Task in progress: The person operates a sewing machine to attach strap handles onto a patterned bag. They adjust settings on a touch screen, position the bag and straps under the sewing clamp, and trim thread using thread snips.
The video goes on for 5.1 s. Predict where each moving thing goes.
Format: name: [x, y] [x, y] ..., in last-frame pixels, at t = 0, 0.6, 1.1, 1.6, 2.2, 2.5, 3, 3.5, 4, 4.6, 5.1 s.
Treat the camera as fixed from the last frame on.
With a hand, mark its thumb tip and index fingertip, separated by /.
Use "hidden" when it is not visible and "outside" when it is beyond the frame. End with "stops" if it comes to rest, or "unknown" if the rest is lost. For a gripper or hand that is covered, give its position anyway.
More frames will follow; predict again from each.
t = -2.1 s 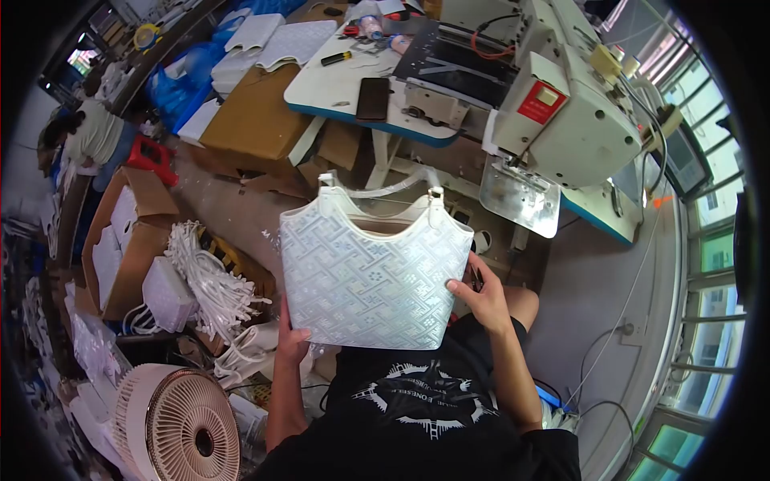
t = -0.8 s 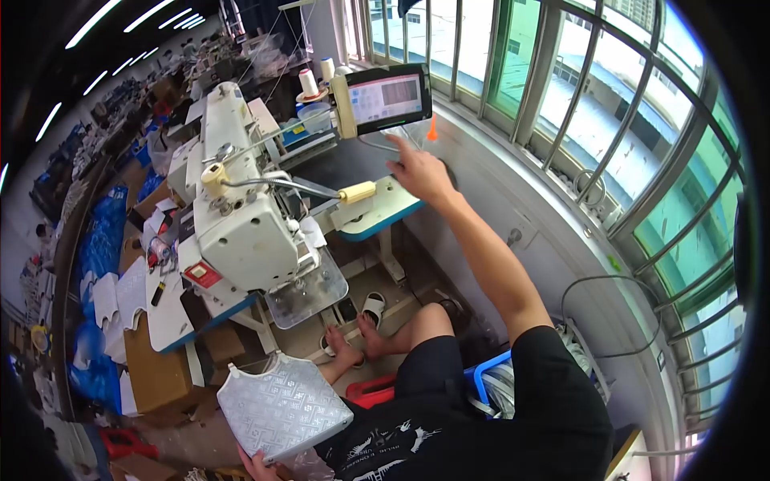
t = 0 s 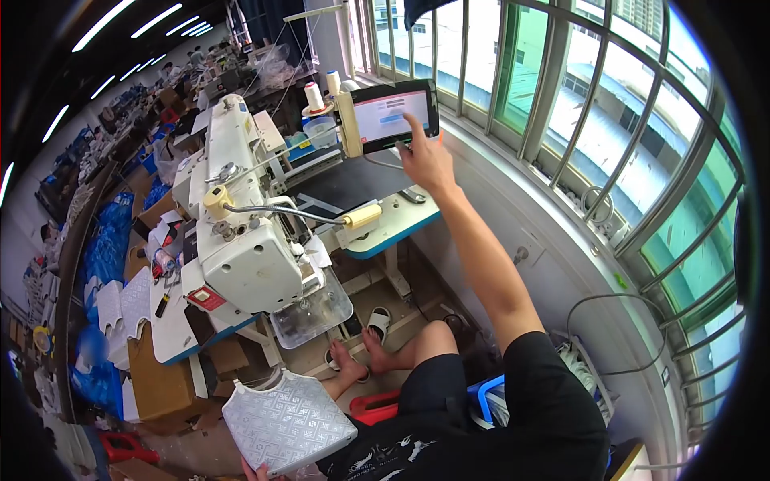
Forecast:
white patterned handbag: [286, 423] [261, 428] [321, 447] [310, 449] [310, 427] [310, 426] [337, 408] [353, 397] [350, 379] [348, 371] [370, 396]
black thread snips: [403, 147] [402, 179] [401, 198] [397, 216] stops
left hand: [260, 468]/[242, 455] [257, 465]/[222, 441] [309, 423]/[295, 408] [263, 417]/[262, 422] [261, 404]/[257, 412] [262, 402]/[257, 410] [300, 381]/[291, 383] [310, 380]/[298, 382] [311, 362]/[293, 366] [300, 347]/[278, 350] [345, 365]/[333, 364]
right hand: [398, 150]/[406, 117] [421, 156]/[428, 138] [400, 221]/[391, 205] [405, 261]/[397, 247] [380, 357]/[370, 351] [388, 362]/[379, 355] [358, 363]/[349, 359] [367, 350]/[379, 349] [361, 323]/[374, 329] [352, 306]/[360, 316] [394, 347]/[402, 348]

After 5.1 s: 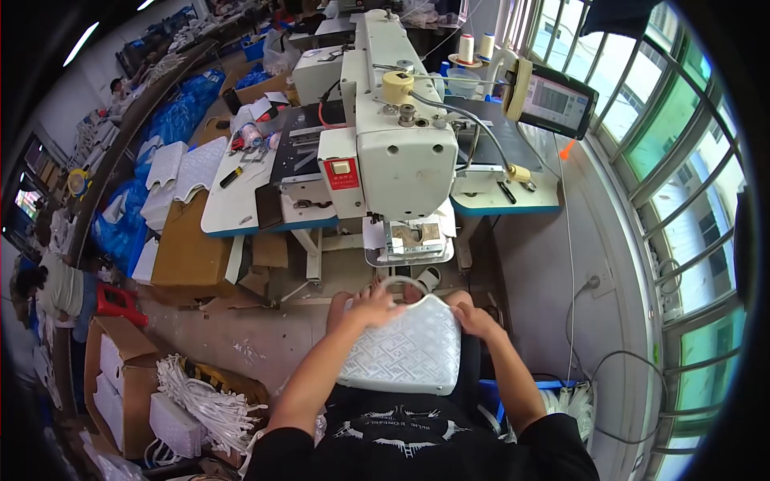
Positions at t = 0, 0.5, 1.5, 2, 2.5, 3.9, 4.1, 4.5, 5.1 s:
white patterned handbag: [399, 346] [379, 342] [404, 353] [410, 355] [403, 342] stops
white strap handle: hidden hidden hidden [587, 423] [687, 374] [485, 317] [471, 331] [474, 258] [476, 195]
left hand: [403, 307]/[387, 301] [412, 304]/[408, 291] [482, 372]/[501, 354] [494, 384]/[517, 368] [594, 439]/[630, 401] [377, 341]/[378, 330] [363, 368]/[370, 365] [388, 381]/[390, 375] [451, 271]/[459, 284]
right hand: [452, 310]/[457, 314] [530, 377]/[532, 368] [541, 432]/[558, 428] [598, 425]/[597, 427] unknown

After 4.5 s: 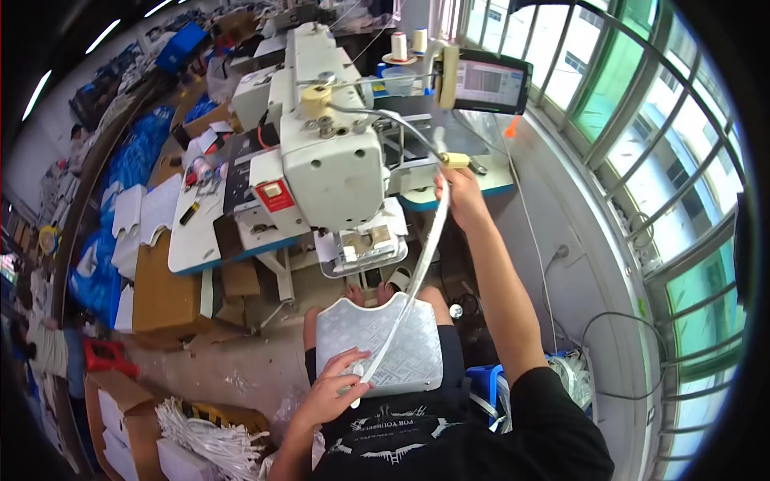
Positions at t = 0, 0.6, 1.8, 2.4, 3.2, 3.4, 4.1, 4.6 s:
white strap handle: [427, 253] [416, 190] [406, 169] [416, 163] hidden hidden hidden [416, 163]
left hand: [366, 387]/[369, 381] [405, 269]/[417, 280] [375, 286]/[359, 269] [386, 270]/[366, 252] [387, 268]/[364, 253] [390, 272]/[366, 255] [378, 301]/[356, 272] [337, 312]/[325, 308]
right hand: [442, 163]/[436, 163] [430, 231]/[421, 213] [393, 199]/[392, 193] [375, 214]/[365, 204] [384, 217]/[368, 208] [386, 216]/[372, 208] [406, 300]/[404, 299] [407, 291]/[408, 287]

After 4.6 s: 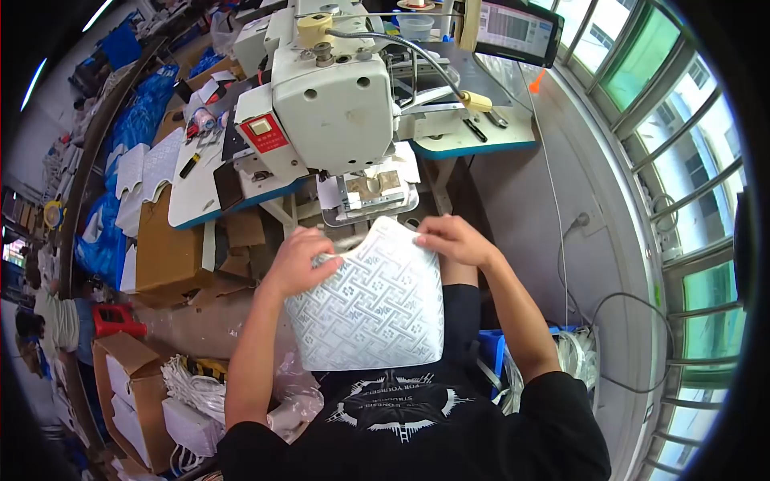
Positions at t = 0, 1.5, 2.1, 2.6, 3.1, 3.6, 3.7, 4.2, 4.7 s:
white patterned handbag: [367, 301] [359, 268] [358, 268] [358, 271] [361, 273] [359, 264] stops
left hand: [338, 265]/[325, 261] [327, 222]/[312, 218] [327, 221]/[311, 217] [327, 218]/[312, 215] [330, 219]/[314, 216] [358, 225]/[344, 201] [374, 224]/[360, 195] [386, 205]/[366, 177] [381, 214]/[360, 184]
right hand: [416, 245]/[417, 240] [409, 197]/[411, 196] [410, 198]/[411, 196] [413, 195]/[412, 194] [411, 196]/[413, 195] [407, 165]/[409, 157] [391, 158]/[391, 150] [385, 162]/[380, 153] [383, 177]/[379, 168]

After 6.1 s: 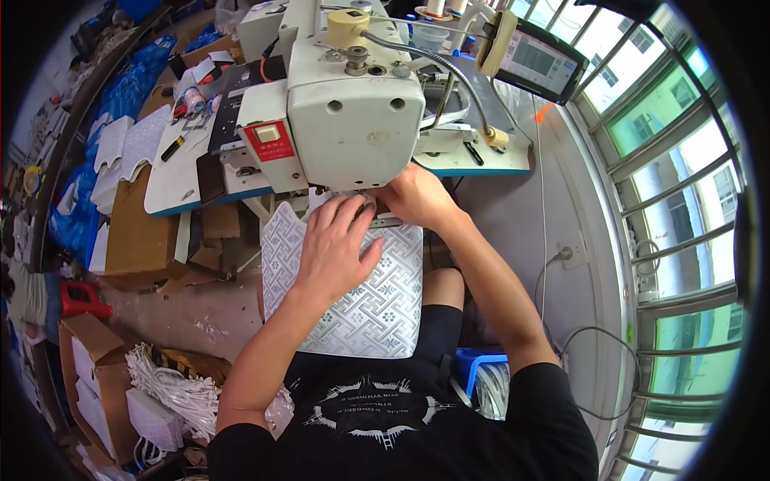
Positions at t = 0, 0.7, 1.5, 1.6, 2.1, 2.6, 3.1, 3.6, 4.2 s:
left hand: [378, 240]/[371, 208] [391, 254]/[370, 210] [381, 248]/[359, 212] [381, 247]/[358, 211] [378, 248]/[356, 208] [351, 243]/[342, 199] [356, 261]/[346, 215] [266, 290]/[264, 266] [272, 338]/[266, 314]
right hand: [378, 191]/[374, 180] [378, 194]/[375, 182] [384, 197]/[374, 173] [385, 199]/[374, 173] [383, 200]/[376, 170] [388, 181]/[369, 155] [379, 200]/[364, 174] [411, 201]/[409, 177] [440, 135]/[427, 102]

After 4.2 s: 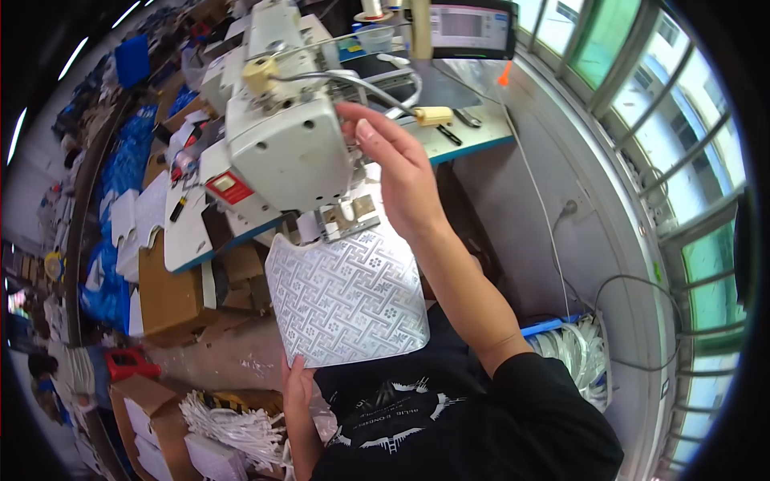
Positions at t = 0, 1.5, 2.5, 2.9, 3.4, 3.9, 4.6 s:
white patterned handbag: [348, 298] [404, 309] [389, 307] [364, 291] stops
white strap handle: [411, 90] [434, 130] [478, 149] [452, 276] [478, 283] [456, 250] [467, 213]
left hand: [299, 356]/[291, 336] [373, 376]/[344, 339] [358, 366]/[332, 325] [400, 361]/[376, 301] [420, 345]/[417, 336] [407, 302]/[409, 305] [403, 290]/[402, 297]
right hand: [361, 135]/[347, 110] [438, 138]/[442, 131] [483, 113]/[460, 115] [456, 343]/[459, 324] [476, 284]/[482, 277] [442, 305]/[425, 277] [414, 264]/[398, 252]

